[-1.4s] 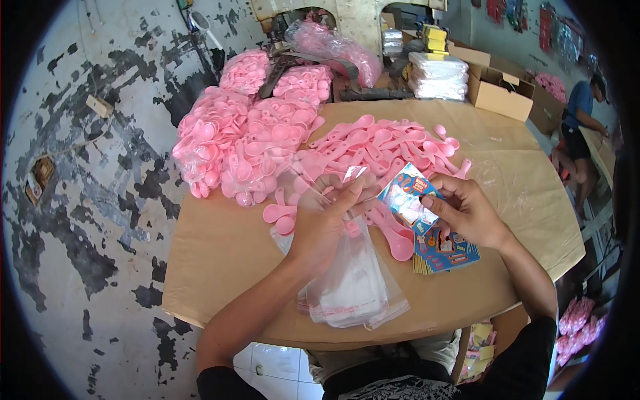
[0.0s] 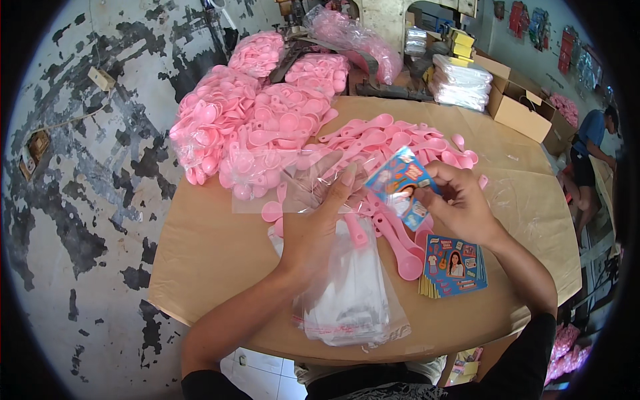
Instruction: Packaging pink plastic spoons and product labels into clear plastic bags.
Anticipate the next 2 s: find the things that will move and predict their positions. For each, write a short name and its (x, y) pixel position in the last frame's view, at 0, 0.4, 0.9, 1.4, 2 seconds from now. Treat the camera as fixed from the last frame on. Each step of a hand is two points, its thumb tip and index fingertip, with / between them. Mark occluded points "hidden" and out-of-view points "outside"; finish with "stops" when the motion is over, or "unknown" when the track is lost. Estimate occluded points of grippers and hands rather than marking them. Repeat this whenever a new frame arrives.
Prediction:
blue printed label card: (404, 187) (389, 209) (373, 208) (371, 218) (363, 235)
clear plastic bag: (300, 182) (320, 187) (348, 197) (358, 220) (368, 235)
left hand: (348, 172)/(339, 156) (369, 188)/(364, 170) (383, 213)/(376, 191) (370, 199)/(380, 166) (408, 227)/(399, 173)
right hand: (418, 192)/(411, 184) (405, 209)/(396, 196) (402, 218)/(390, 212) (401, 219)/(397, 220) (402, 227)/(399, 229)

